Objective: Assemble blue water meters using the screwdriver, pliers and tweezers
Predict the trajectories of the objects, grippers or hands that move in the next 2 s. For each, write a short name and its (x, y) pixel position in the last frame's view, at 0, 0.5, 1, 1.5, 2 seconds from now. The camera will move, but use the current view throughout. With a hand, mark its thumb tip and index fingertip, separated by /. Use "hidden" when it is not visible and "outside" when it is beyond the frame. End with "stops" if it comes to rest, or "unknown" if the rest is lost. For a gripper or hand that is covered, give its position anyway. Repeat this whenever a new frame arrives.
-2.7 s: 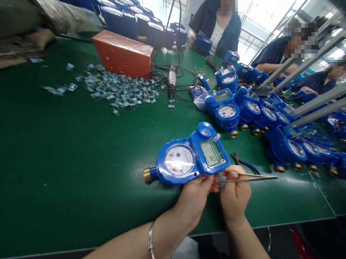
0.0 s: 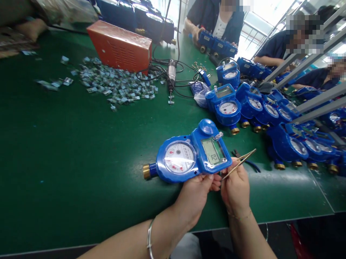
metal tweezers: (239, 163) (253, 174) (250, 184) (239, 160) (234, 161)
right hand: (232, 162)/(224, 168) (237, 170)/(227, 169) (229, 174)/(223, 172) (230, 160)/(223, 167) (228, 158)/(224, 169)

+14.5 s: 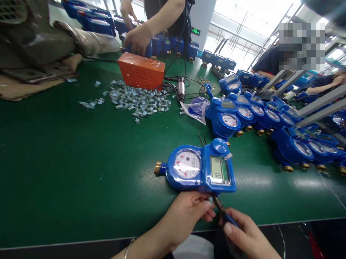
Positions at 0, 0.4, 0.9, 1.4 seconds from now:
blue-handled pliers: (226, 217) (226, 220) (250, 195) (240, 193)
small pale blue tag: (210, 200) (210, 202) (212, 214) hidden
left hand: (215, 204)/(220, 207) (214, 206)/(219, 206) (211, 221)/(216, 217) (133, 134)/(130, 114)
right hand: (225, 225)/(222, 230) (218, 228)/(220, 231) (234, 201)/(236, 188) (229, 196)/(229, 182)

